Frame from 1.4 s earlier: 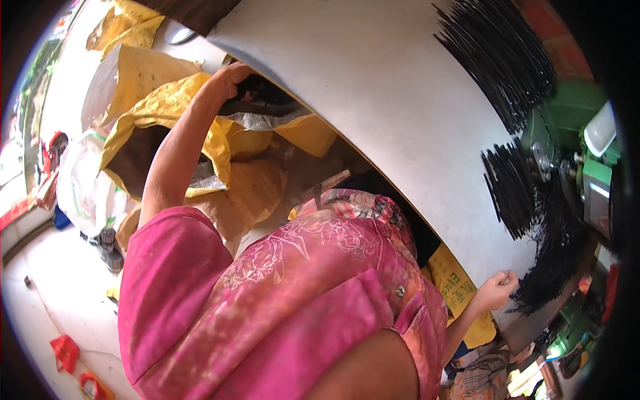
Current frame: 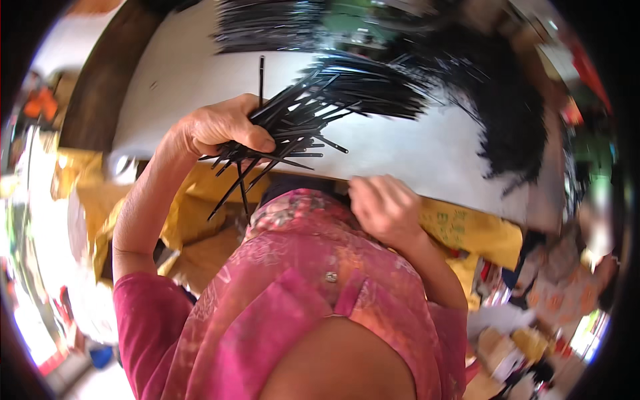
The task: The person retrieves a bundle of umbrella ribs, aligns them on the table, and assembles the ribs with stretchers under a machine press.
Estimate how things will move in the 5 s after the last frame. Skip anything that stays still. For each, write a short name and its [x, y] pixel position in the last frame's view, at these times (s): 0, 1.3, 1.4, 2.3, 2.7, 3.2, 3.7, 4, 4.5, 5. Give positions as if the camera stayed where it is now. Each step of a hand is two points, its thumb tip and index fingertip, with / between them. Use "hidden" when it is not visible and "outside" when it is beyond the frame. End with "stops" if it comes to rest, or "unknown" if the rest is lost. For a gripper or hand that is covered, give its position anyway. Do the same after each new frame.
bundle of short black umbrella ribs: [278, 130] [364, 122] [369, 124] [356, 111] [362, 114] [362, 114] [362, 114] [362, 114] [362, 114] [369, 113]
short black umbrella rib: hidden hidden hidden hidden hidden hidden hidden [414, 111] [425, 123] [357, 140]
left hand: [271, 147]/[283, 133] [317, 162]/[299, 77] [333, 163]/[327, 74] [321, 95]/[312, 63] [296, 77]/[289, 56] [307, 62]/[302, 54] [326, 66]/[316, 45] [292, 73]/[302, 61] [311, 123]/[307, 114] [339, 102]/[348, 96]
right hand: [364, 191]/[360, 180] [400, 147]/[434, 108] [396, 145]/[429, 100] [398, 109]/[409, 89] [429, 118]/[437, 103] [447, 113]/[452, 102] [449, 104]/[448, 97] [431, 112]/[433, 103] [439, 137]/[438, 130] [373, 151]/[377, 141]

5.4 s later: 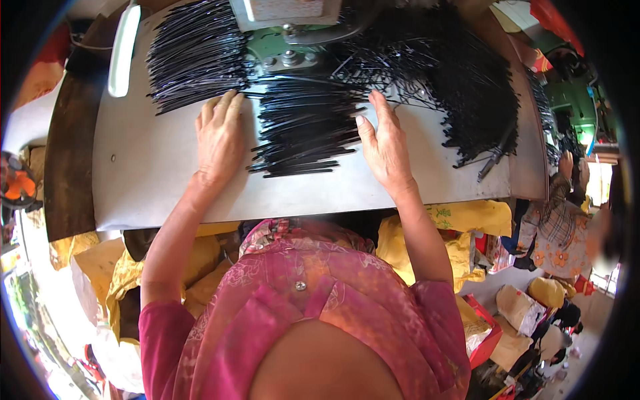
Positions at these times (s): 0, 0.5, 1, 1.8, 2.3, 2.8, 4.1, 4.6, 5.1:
bundle of short black umbrella ribs: [305, 138] [305, 138] [303, 136] [306, 139] [306, 139] [306, 139] [339, 116] [340, 91] [343, 100]
short black umbrella rib: hidden hidden hidden [365, 95] [391, 102] [378, 134] hidden hidden hidden
left hand: [236, 119]/[240, 95] [223, 116]/[226, 94] [240, 95]/[234, 79] [270, 109]/[271, 98] [272, 107]/[271, 96] [270, 145]/[242, 96] [336, 144]/[318, 87] [343, 145]/[325, 84] [335, 150]/[319, 86]
right hand: [362, 116]/[379, 90] [364, 111]/[377, 89] [361, 105]/[370, 87] [384, 100]/[382, 92] [425, 104]/[419, 99] [402, 132]/[395, 124] [366, 108]/[365, 95] [385, 72]/[402, 52] [381, 65]/[380, 39]

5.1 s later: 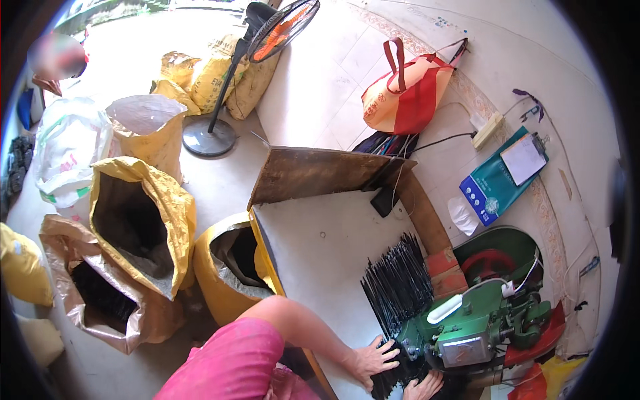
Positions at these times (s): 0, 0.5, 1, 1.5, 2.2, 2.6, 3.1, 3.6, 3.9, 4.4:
bundle of short black umbrella ribs: [395, 376] [386, 366] [390, 377] [386, 381] [392, 376] stops
black jointed umbrella rib: hidden hidden hidden hidden hidden hidden [392, 338] [402, 340] [404, 337] [404, 330]
thin black hooked wire stretcher: hidden hidden hidden hidden hidden hidden [419, 377] [409, 366] [412, 359] [420, 362]
left hand: [365, 389]/[398, 362] [355, 370]/[389, 346] [360, 367]/[395, 353] [369, 378]/[396, 364] [368, 227]/[371, 217] [388, 269]/[378, 245] [390, 347]/[397, 345] [398, 350]/[401, 348] [401, 339]/[406, 336] [398, 334]/[405, 331]
right hand: [418, 377]/[433, 368] [415, 379]/[426, 369] [410, 395]/[421, 387] [403, 392]/[407, 382] [412, 390]/[417, 384] [408, 379]/[415, 372] [421, 375]/[424, 373] [409, 366]/[407, 361] [411, 357]/[407, 356] [421, 361]/[419, 358]

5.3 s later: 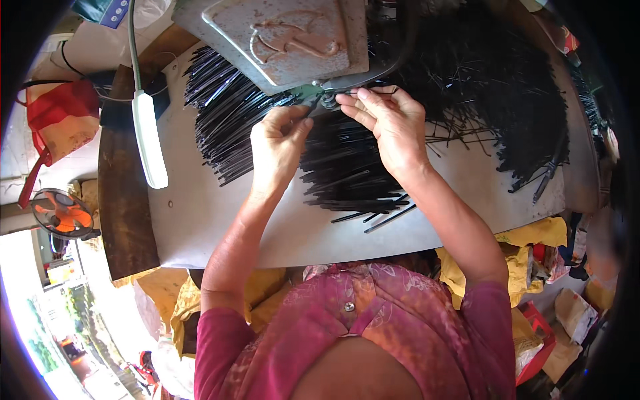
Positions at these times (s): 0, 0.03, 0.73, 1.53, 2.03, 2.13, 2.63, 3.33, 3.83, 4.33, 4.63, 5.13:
black jointed umbrella rib: [305, 113] [306, 114] [315, 110] [313, 107] [322, 106] [323, 105] [384, 138] [380, 140] [364, 132] stops
thin black hooked wire stretcher: [368, 93] [368, 93] [371, 88] [369, 88] [371, 87] [373, 87] [393, 138] hidden hidden hidden hidden hidden
black jointed umbrella rib: hidden hidden hidden hidden hidden hidden hidden [259, 130] [299, 118] stops
left hand: [311, 121]/[308, 112] [311, 121]/[308, 111] [318, 118]/[314, 107] [315, 115]/[315, 104] [314, 131]/[319, 102] [318, 127]/[320, 103] [352, 133]/[359, 134] [268, 130]/[268, 127] [297, 129]/[302, 106] [303, 128]/[307, 105] [304, 128]/[309, 105] [299, 129]/[306, 105]
right hand: [366, 90]/[364, 91] [365, 90]/[364, 91] [366, 86]/[363, 86] [366, 85]/[364, 87] [369, 86]/[365, 85] [369, 86]/[366, 85] [400, 110]/[396, 106] [364, 102]/[370, 121] [344, 97]/[353, 115] unknown

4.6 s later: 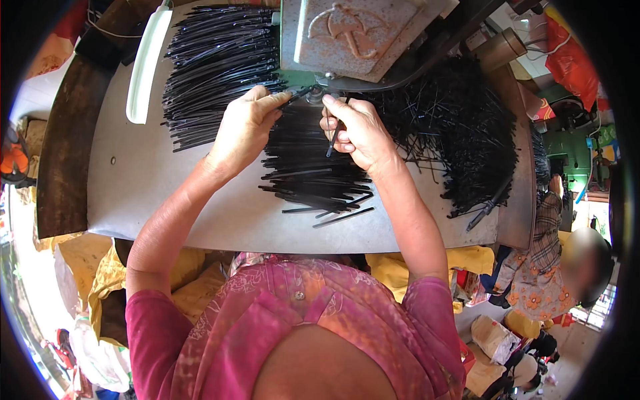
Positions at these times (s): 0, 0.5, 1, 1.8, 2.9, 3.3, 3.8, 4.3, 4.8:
black jointed umbrella rib: [280, 103] [280, 100] [279, 152] [286, 112] [300, 90] [339, 90] [278, 156] [267, 152] [265, 150]
long thin black rod: hidden hidden hidden hidden hidden hidden [484, 124] [360, 162] [364, 162]
left hand: [277, 114]/[290, 94] [272, 114]/[287, 93] [294, 141]/[298, 155] [301, 104]/[308, 115] [292, 83]/[299, 94] [278, 75]/[282, 82] [274, 104]/[276, 102] [296, 118]/[296, 113] [298, 116]/[302, 103]
right hand: [327, 98]/[328, 116] [324, 98]/[327, 115] [324, 102]/[324, 115] [366, 91]/[356, 89] [365, 92]/[353, 93] [358, 116]/[347, 117] [463, 134]/[464, 126] [326, 102]/[324, 106] [327, 99]/[322, 109]

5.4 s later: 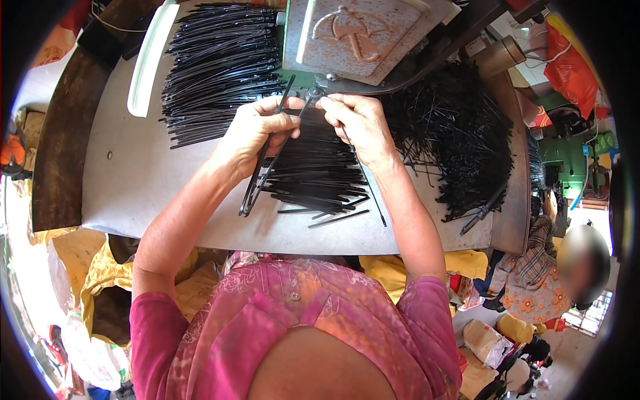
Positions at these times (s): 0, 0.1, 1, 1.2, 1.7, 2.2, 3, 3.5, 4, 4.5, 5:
black jointed umbrella rib: [267, 150] [268, 151] [278, 148] [280, 148] [275, 147] [281, 152] [125, 191] stops
long thin black rod: [359, 163] [361, 166] [319, 165] [316, 165] [312, 167] [301, 157] hidden hidden hidden hidden hidden
black jointed umbrella rib: hidden hidden hidden hidden hidden hidden [223, 127] [281, 117] [292, 101] stops
thin black hooked wire stretcher: hidden hidden hidden hidden hidden hidden [385, 138] [370, 127] [355, 99] stops
right hand: [325, 101]/[318, 106] [326, 101]/[320, 110] [317, 99]/[313, 108] [316, 99]/[313, 109] [314, 98]/[312, 109] [336, 106]/[331, 115] [385, 150]/[386, 144] [366, 135]/[364, 135] [353, 96]/[350, 96] [351, 96]/[349, 95] [347, 92]/[346, 91]

